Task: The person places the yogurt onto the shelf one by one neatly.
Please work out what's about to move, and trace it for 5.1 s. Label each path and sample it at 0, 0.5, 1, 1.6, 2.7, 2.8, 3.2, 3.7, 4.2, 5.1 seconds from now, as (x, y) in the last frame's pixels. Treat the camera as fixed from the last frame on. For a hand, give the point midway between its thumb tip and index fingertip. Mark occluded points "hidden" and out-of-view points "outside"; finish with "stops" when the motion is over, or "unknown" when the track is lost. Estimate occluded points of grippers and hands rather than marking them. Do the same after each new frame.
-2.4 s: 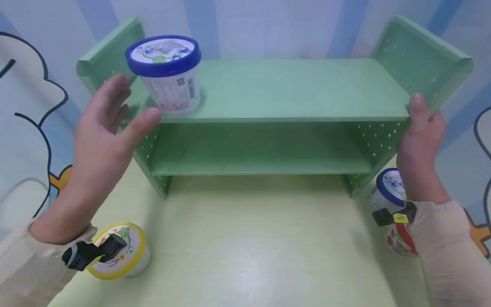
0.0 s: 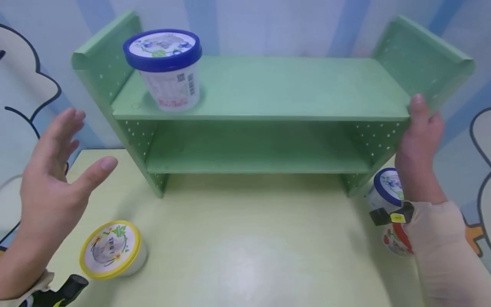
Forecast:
left hand: (106, 137) (111, 148) (115, 162) (112, 174) (122, 193) (122, 194) (124, 198) (120, 204) (110, 208) (110, 222)

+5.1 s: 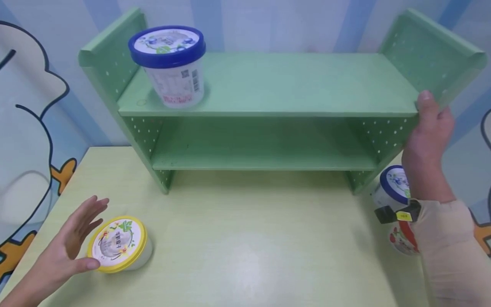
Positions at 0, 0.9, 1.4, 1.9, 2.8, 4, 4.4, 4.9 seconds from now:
left hand: (117, 217) (121, 228) (122, 238) (125, 242) (131, 243) stops

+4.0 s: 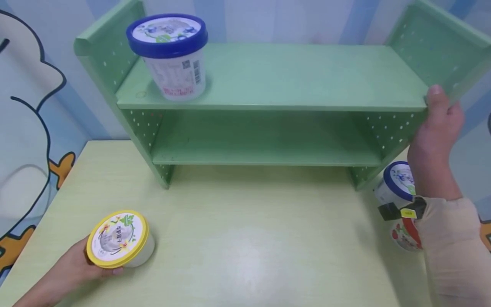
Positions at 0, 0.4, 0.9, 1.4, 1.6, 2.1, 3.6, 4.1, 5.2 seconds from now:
yogurt cup with yellow lid: (120, 240) (122, 240) (120, 235) (121, 232) (122, 230) (128, 225) (141, 215) (139, 206) (153, 194)
left hand: (130, 237) (131, 238) (131, 236) (132, 232) (135, 230) (140, 226) (154, 214) (152, 206) (165, 198)

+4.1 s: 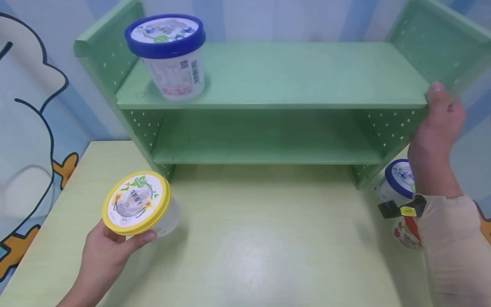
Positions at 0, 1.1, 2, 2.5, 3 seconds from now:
yogurt cup with yellow lid: (140, 206) (154, 194) (158, 181) (161, 175) (164, 168)
left hand: (153, 205) (166, 197) (170, 185) (174, 180) (177, 173)

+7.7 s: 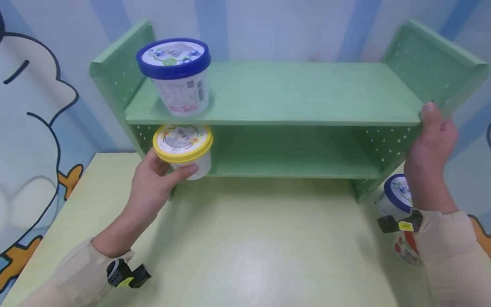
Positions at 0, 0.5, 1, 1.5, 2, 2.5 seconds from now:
yogurt cup with yellow lid: (184, 150) (188, 149) (190, 148) (192, 147) (196, 147) (199, 147)
left hand: (193, 151) (197, 150) (198, 150) (199, 148) (203, 148) (204, 149)

